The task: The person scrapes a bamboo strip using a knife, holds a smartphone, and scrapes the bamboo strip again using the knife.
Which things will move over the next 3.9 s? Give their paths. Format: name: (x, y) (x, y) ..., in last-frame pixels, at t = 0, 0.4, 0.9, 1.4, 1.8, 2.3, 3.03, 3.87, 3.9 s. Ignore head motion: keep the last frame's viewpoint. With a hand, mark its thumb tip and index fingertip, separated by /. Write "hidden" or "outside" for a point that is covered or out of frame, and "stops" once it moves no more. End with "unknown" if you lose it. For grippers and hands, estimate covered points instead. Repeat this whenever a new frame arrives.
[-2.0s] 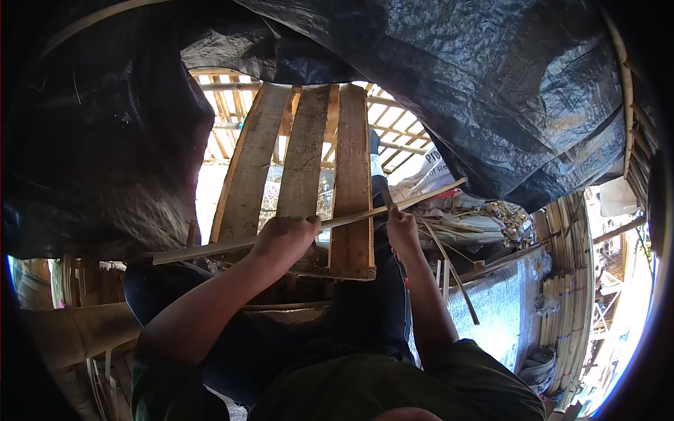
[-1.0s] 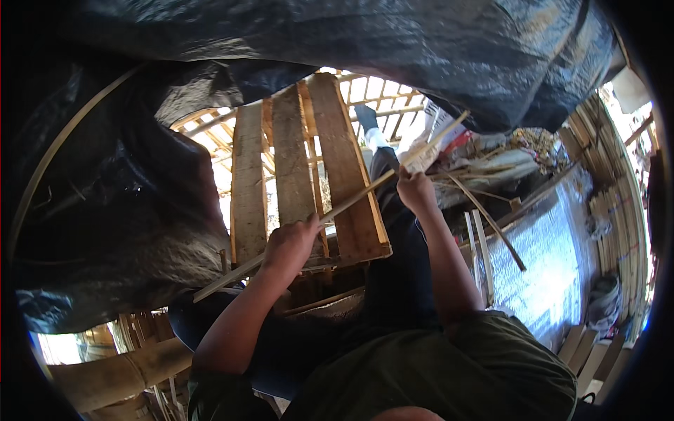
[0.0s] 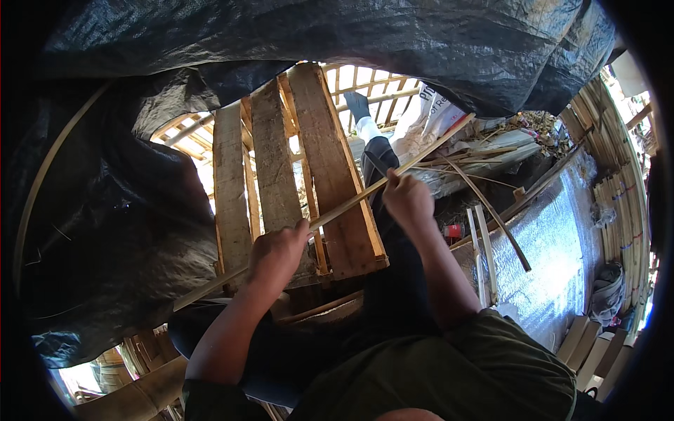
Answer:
knife with pink handle: (386, 173) (394, 175) (394, 175) (376, 185) (407, 166) (381, 177) (365, 182) (372, 176) (383, 169)
left hand: (308, 236)/(296, 233) (314, 237)/(302, 233) (315, 233)/(303, 232) (310, 234)/(308, 232) (321, 227)/(314, 227) (322, 235)/(314, 233) (313, 236)/(303, 234) (317, 231)/(308, 227) (317, 232)/(307, 229)
right hand: (390, 172)/(397, 193) (398, 171)/(398, 194) (394, 173)/(397, 190) (379, 173)/(389, 196) (398, 168)/(403, 183) (388, 175)/(395, 201) (376, 177)/(381, 201) (374, 168)/(384, 188) (379, 162)/(390, 183)

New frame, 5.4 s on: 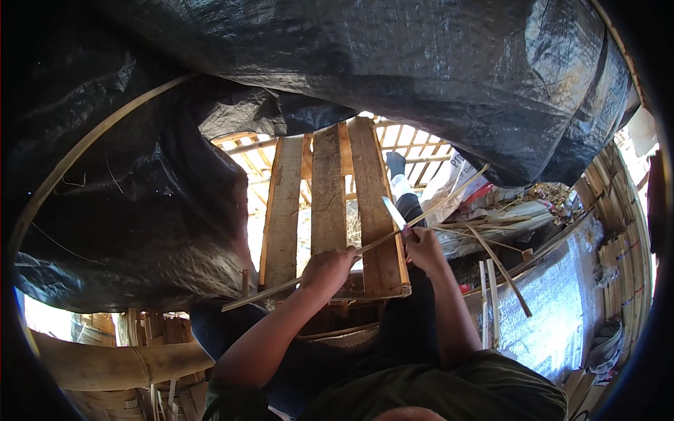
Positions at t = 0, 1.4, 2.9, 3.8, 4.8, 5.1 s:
long bamboo strip: (362, 249) (359, 245) (359, 245) (359, 249) (346, 242) (345, 248)
left hand: (355, 259)/(345, 259) (347, 254)/(333, 251) (355, 252)/(346, 253) (353, 259)/(341, 258) (336, 254)/(318, 257) (338, 257)/(327, 253)
right hand: (406, 229)/(406, 242) (408, 226)/(410, 241) (400, 224)/(405, 237) (404, 223)/(405, 237) (403, 215)/(408, 231) (389, 226)/(394, 242)

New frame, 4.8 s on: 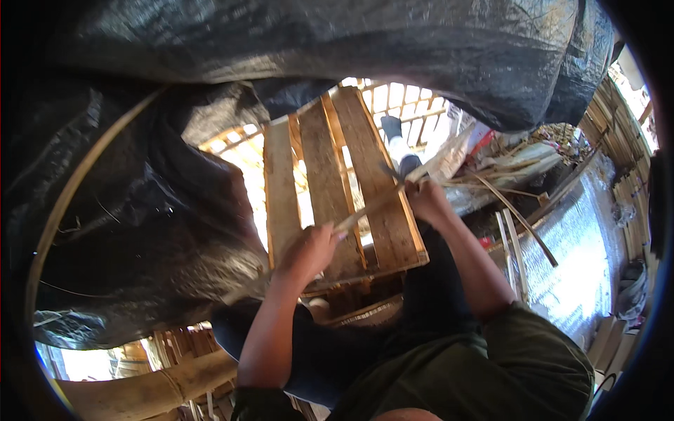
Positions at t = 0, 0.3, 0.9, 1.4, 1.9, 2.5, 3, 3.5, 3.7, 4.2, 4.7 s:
long bamboo strip: (352, 219) (352, 225) (353, 226) (359, 228) (363, 224) (370, 218) (368, 224) (352, 226) stops
knife with pink handle: (402, 181) (399, 185) (382, 199) (423, 178) (376, 199) (401, 179) (407, 178) (413, 182) (392, 196) (371, 206) (371, 211)
left hand: (343, 233)/(326, 240) (347, 236)/(335, 233) (350, 238)/(337, 236) (355, 239)/(340, 240) (350, 242)/(339, 240) (352, 243)/(340, 240) (358, 241)/(345, 237) (348, 238)/(329, 242) (348, 238)/(330, 242) (348, 239)/(337, 243) (348, 242)/(335, 246)
right hand: (407, 179)/(415, 194) (394, 193)/(403, 209) (391, 194)/(403, 212) (423, 173)/(428, 196) (384, 201)/(391, 215) (405, 181)/(411, 199) (409, 180)/(418, 198) (417, 178)/(425, 199) (403, 192)/(410, 210) (382, 203)/(390, 211) (380, 205)/(389, 218)

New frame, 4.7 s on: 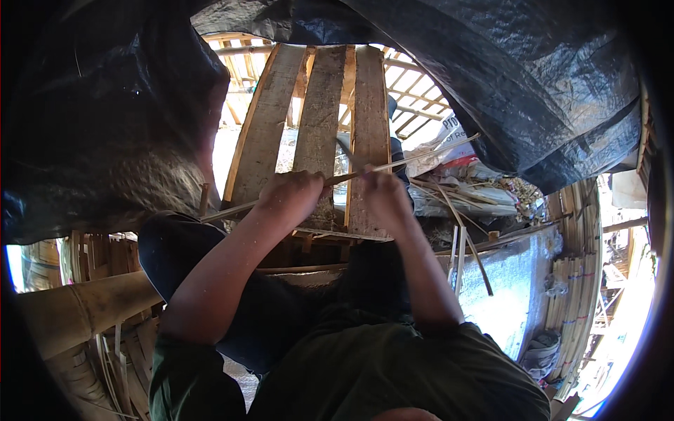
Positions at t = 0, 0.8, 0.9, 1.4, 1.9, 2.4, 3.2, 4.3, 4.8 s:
knife with pink handle: (358, 168) (390, 161) (409, 163) (387, 156) (379, 162) (385, 166) (412, 158) (419, 156) (409, 164)
left hand: (324, 189)/(307, 189) (313, 191)/(295, 186) (305, 186)/(285, 181) (319, 183)/(315, 163) (326, 178)/(318, 172) (329, 181)/(323, 172) (335, 181)/(327, 176) (329, 182)/(330, 176) (323, 184)/(329, 177)
right hand: (373, 166)/(371, 183) (394, 163)/(392, 181) (409, 156)/(404, 180) (386, 160)/(385, 177) (395, 159)/(390, 175) (391, 164)/(387, 184) (406, 157)/(407, 178) (409, 157)/(410, 179) (408, 167)/(404, 181)

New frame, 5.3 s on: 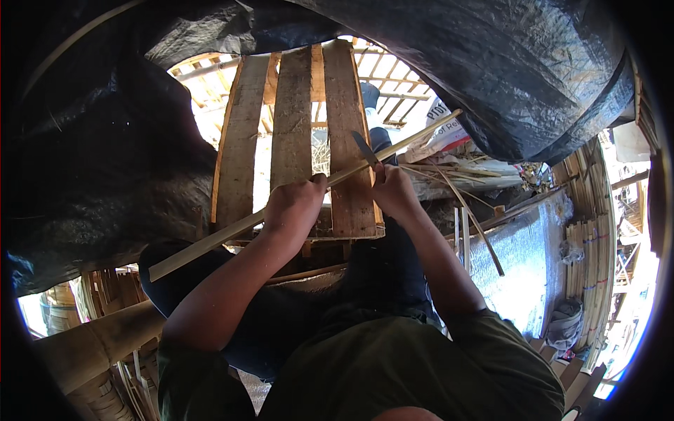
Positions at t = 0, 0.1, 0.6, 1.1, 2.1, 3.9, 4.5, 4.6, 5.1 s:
long bamboo strip: (320, 185) (318, 185) (315, 189) (316, 191) (298, 184) (258, 163) (260, 178) stops
knife with pink handle: (372, 159) (385, 158) (359, 161) (366, 159) (407, 171) (417, 124) (410, 147) (429, 139) (365, 187)
left hand: (308, 194)/(311, 187) (306, 194)/(309, 188) (310, 195)/(311, 190) (311, 197)/(312, 189) (309, 186)/(293, 186) (254, 170)/(241, 177) (259, 182)/(242, 190) stops
right hand: (385, 162)/(385, 177) (392, 160)/(393, 177) (378, 168)/(377, 173) (376, 176)/(372, 175) (415, 179)/(412, 188) (431, 132)/(428, 136) (417, 149)/(411, 166) (431, 141)/(420, 161) (382, 185)/(383, 189)

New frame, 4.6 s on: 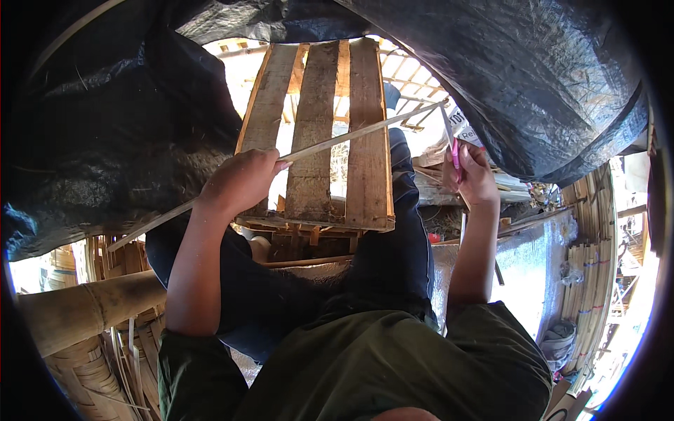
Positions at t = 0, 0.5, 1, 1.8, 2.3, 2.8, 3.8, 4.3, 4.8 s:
long bamboo strip: (286, 159) (287, 156) (306, 168) (342, 171) (337, 176) (332, 180) stops
knife with pink handle: (452, 143) (385, 182) (445, 151) (418, 166) (423, 166) (405, 171) (373, 173) (381, 176) (416, 170)
left hand: (285, 163)/(265, 168) (282, 161)/(263, 167) (301, 173)/(283, 170) (315, 177)/(298, 171) (325, 182)/(309, 177) (328, 187)/(313, 179) (329, 191)/(312, 185) stops
right hand: (454, 146)/(442, 163) (403, 182)/(402, 186) (442, 160)/(437, 164) (425, 169)/(423, 184) (419, 164)/(413, 186) (405, 168)/(402, 187) (382, 173)/(384, 195) (391, 170)/(389, 187) (415, 169)/(414, 187)

